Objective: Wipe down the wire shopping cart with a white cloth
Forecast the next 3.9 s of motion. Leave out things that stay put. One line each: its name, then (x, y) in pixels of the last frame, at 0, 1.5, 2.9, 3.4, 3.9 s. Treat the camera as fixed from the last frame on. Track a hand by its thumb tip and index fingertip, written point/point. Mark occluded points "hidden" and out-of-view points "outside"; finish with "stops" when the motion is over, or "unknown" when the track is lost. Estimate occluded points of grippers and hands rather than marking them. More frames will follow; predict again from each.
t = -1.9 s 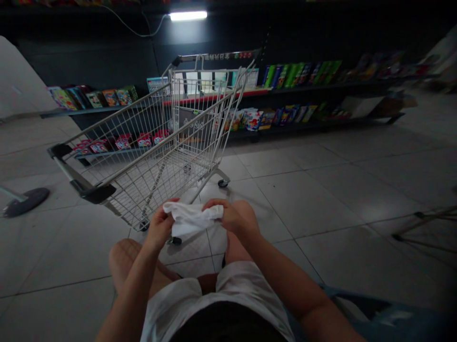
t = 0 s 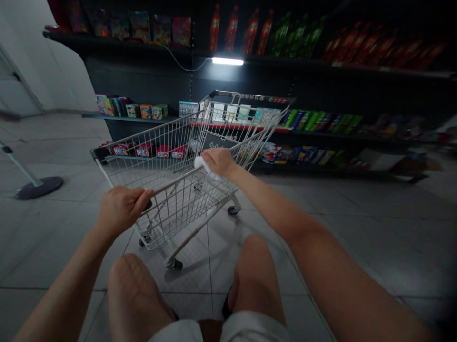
white cloth: (206, 166) (220, 154) (154, 231) (232, 197) hidden
wire shopping cart: (196, 171) (195, 169) (184, 176) (189, 175) (189, 174)
left hand: (152, 191)/(142, 205) (165, 185)/(157, 189) (158, 169)/(155, 186) (164, 169)/(158, 185) (170, 169)/(164, 184)
right hand: (193, 159)/(195, 165) (213, 159)/(214, 155) (155, 235)/(148, 239) (228, 190)/(226, 187) unknown

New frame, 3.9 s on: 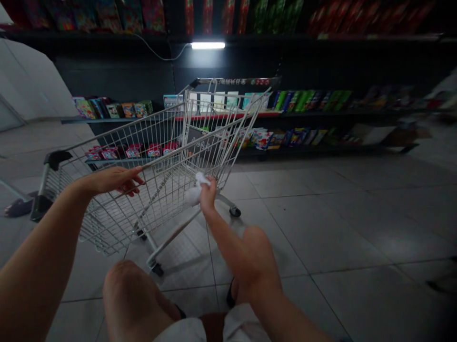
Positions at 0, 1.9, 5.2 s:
white cloth: hidden (215, 131) (217, 169)
wire shopping cart: (168, 171) (149, 173) (126, 202)
left hand: (145, 168)/(143, 185) (128, 163)/(129, 167) (116, 171)/(135, 161)

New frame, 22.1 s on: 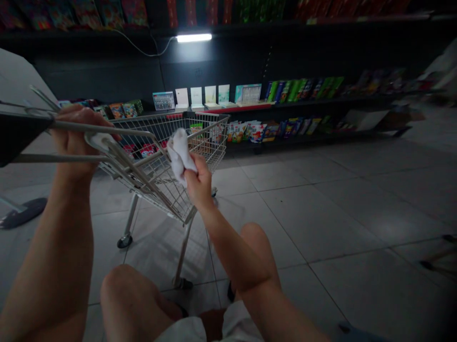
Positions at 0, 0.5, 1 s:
white cloth: (180, 156) (182, 128) (165, 140)
right hand: (186, 169)/(178, 153) (197, 142)/(183, 134) (179, 139)/(170, 137)

